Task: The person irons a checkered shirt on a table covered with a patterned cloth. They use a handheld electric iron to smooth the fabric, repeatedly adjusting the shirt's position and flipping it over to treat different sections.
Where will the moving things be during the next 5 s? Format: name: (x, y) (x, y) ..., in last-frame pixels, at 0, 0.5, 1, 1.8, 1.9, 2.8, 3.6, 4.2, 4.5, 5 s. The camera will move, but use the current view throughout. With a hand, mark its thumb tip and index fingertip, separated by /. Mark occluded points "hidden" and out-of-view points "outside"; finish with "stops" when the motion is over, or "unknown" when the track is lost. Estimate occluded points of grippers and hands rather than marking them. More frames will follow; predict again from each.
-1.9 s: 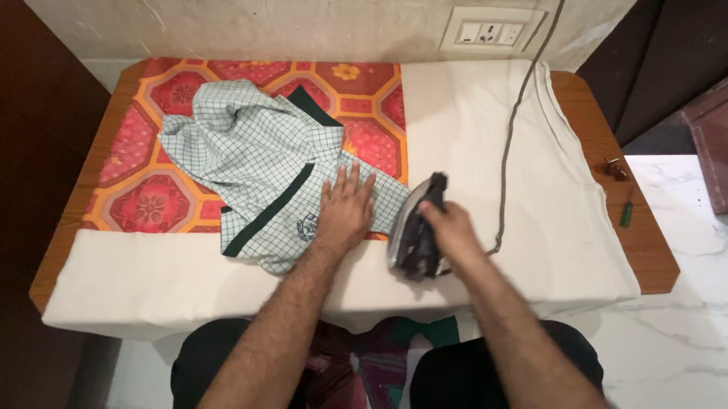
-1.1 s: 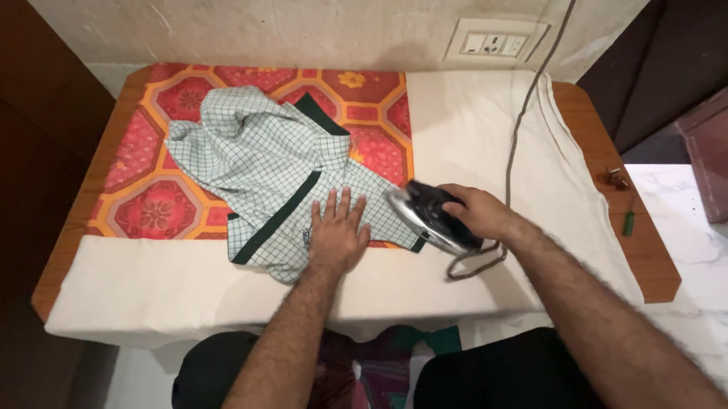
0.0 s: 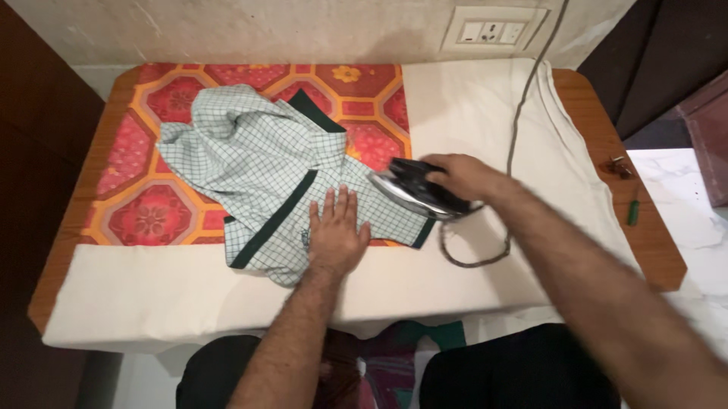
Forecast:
black and silver electric iron: (423, 191) (496, 216) (411, 223) (534, 177) (552, 155) (415, 232) (397, 204) (389, 190) (377, 215) (398, 197)
left hand: (368, 224)/(351, 191) (369, 224)/(352, 192) (345, 216)/(356, 203) (345, 218)/(354, 207) (345, 218)/(353, 209) (350, 231)/(352, 226) (346, 224)/(353, 206) (347, 219)/(352, 207) (349, 218)/(350, 207) (346, 223)/(352, 206)
right hand: (430, 180)/(422, 164) (501, 200)/(496, 190) (417, 194)/(415, 199) (563, 171)/(540, 154) (554, 155)/(530, 144) (415, 222)/(415, 237) (401, 196)/(395, 209) (394, 176)/(390, 195) (387, 201)/(383, 215) (400, 184)/(399, 205)

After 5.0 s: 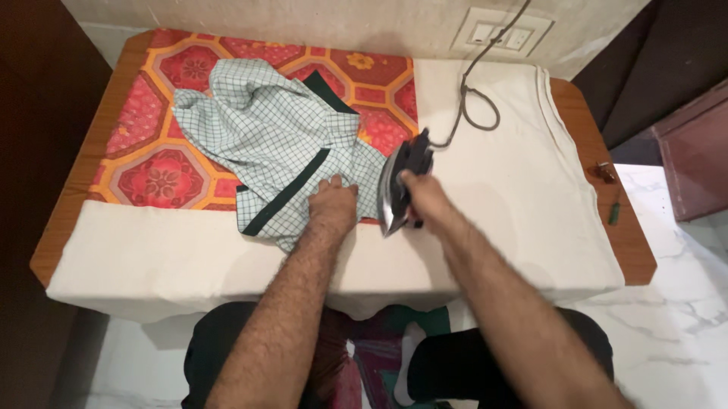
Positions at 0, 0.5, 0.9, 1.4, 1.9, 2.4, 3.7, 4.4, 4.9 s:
black and silver electric iron: (403, 184) (435, 187) (441, 190) (470, 179) (532, 188) (509, 202) (523, 204) stops
checkered shirt with dark green trim: (288, 150) (288, 150) (288, 150) (288, 150) (288, 150) (288, 150) (295, 156) outside (320, 133)
left hand: (349, 207)/(355, 192) (347, 203)/(351, 189) (379, 217)/(384, 217) (391, 233)/(387, 217) (411, 227)/(415, 222) (408, 223)/(412, 212) (327, 149)/(326, 138) (176, 15)/outside (312, 220)/(327, 186)
right hand: (403, 173)/(400, 193) (438, 179)/(431, 198) (447, 181)/(440, 200) (484, 172)/(488, 181) (562, 195)/(554, 196) (543, 220)/(541, 222) (417, 190)/(420, 187) (419, 2)/outside (417, 221)/(416, 210)

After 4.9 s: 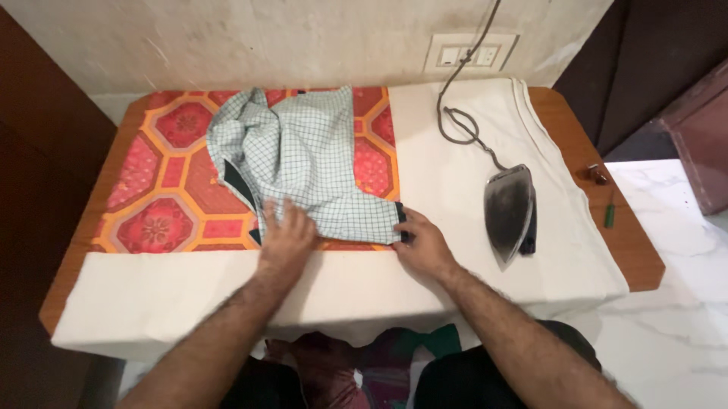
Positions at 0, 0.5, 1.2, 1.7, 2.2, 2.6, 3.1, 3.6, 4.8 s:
black and silver electric iron: (511, 214) (511, 214) (511, 214) (511, 214) (502, 214) (494, 207) (392, 201) (360, 210) (357, 219)
left hand: (297, 250)/(309, 217) (309, 261)/(312, 255) (365, 250)/(338, 219) (391, 231)/(376, 199) (401, 237)/(387, 203) (397, 240)/(383, 210) (321, 232)/(326, 221) (307, 244)/(312, 239) (308, 245)/(317, 240)
right hand: (401, 241)/(399, 230) (395, 240)/(403, 229) (377, 240)/(391, 205) (438, 187)/(441, 177) (521, 221)/(524, 224) (503, 201)/(500, 204) (389, 197)/(390, 186) (353, 203)/(359, 197) (351, 213)/(352, 212)

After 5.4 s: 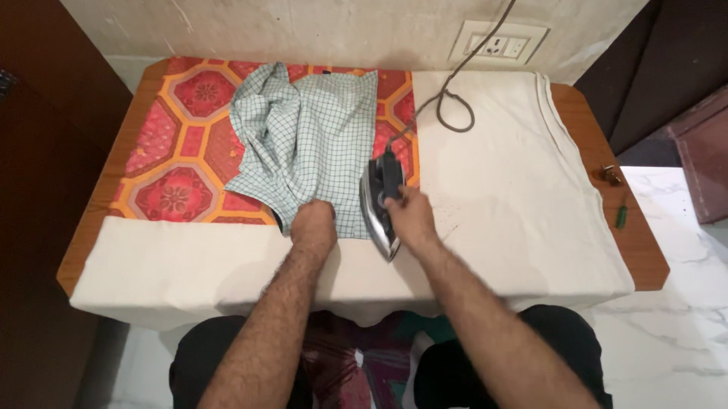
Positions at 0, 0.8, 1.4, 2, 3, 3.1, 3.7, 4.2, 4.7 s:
black and silver electric iron: (383, 204) (382, 193) (408, 225) (423, 207) (413, 194) (415, 196) (411, 217) (408, 222) (413, 230)
left hand: (323, 225)/(329, 221) (322, 224)/(325, 219) (354, 234)/(362, 231) (363, 242)/(365, 235) (363, 234)/(364, 219) (362, 231)/(362, 218) (359, 233)/(358, 225) stops
right hand: (388, 203)/(400, 191) (386, 188)/(393, 183) (410, 226)/(410, 221) (427, 206)/(425, 206) (418, 190)/(431, 176) (416, 193)/(425, 181) (407, 214)/(412, 207) (405, 221)/(404, 222) (413, 228)/(414, 219)

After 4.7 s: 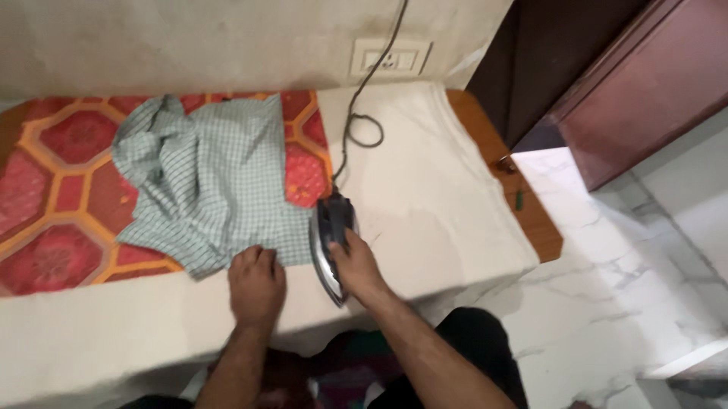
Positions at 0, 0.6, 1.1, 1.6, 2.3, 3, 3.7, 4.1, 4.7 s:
black and silver electric iron: (333, 247) (326, 210) (301, 220) (296, 227) (295, 237) (298, 203) (329, 227) (335, 206) (336, 199)
left hand: (276, 262)/(272, 253) (267, 268)/(264, 248) (251, 268)/(239, 244) (242, 267)/(233, 245) (244, 268)/(238, 248) (271, 266)/(266, 253) (280, 271)/(283, 265) stops
right hand: (333, 245)/(333, 235) (328, 204)/(342, 189) (293, 211)/(296, 209) (287, 221)/(290, 219) (296, 232)/(301, 226) (307, 190)/(305, 185) (333, 223)/(338, 213) (342, 200)/(351, 192) (342, 186)/(343, 188)

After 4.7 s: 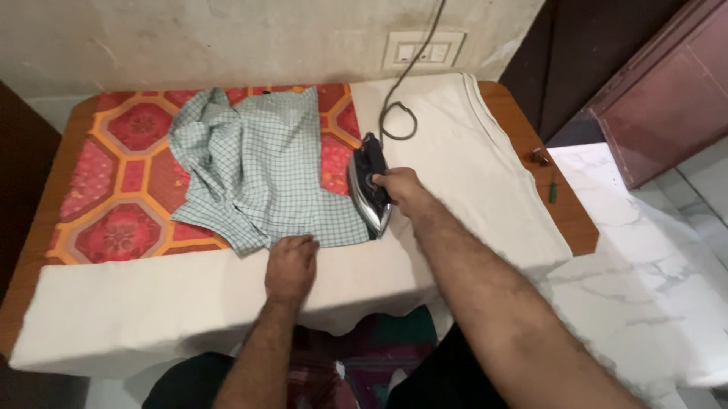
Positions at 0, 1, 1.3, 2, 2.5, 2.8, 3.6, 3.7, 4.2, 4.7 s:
black and silver electric iron: (370, 185) (328, 212) (355, 172) (460, 188) (458, 197) (473, 203) stops
checkered shirt with dark green trim: (257, 173) (257, 173) (257, 173) (257, 173) (257, 173) (257, 173) (268, 193) (269, 196) (290, 217) (280, 201)
left hand: (313, 252)/(316, 245) (272, 245)/(270, 233) (282, 245)/(277, 232) (299, 251)/(292, 233) (315, 250)/(308, 236) (313, 251)/(316, 247) (248, 243)/(195, 253) (242, 249)/(203, 279) (317, 273)/(323, 262) (216, 233)/(232, 226)
right hand: (374, 175)/(374, 178) (318, 211)/(323, 212) (359, 167)/(357, 169) (471, 207)/(466, 204) (453, 224)/(453, 223) (453, 226)/(451, 230) (334, 269)/(328, 272) (331, 265)/(328, 273) (349, 209)/(342, 213) (341, 232)/(343, 226)

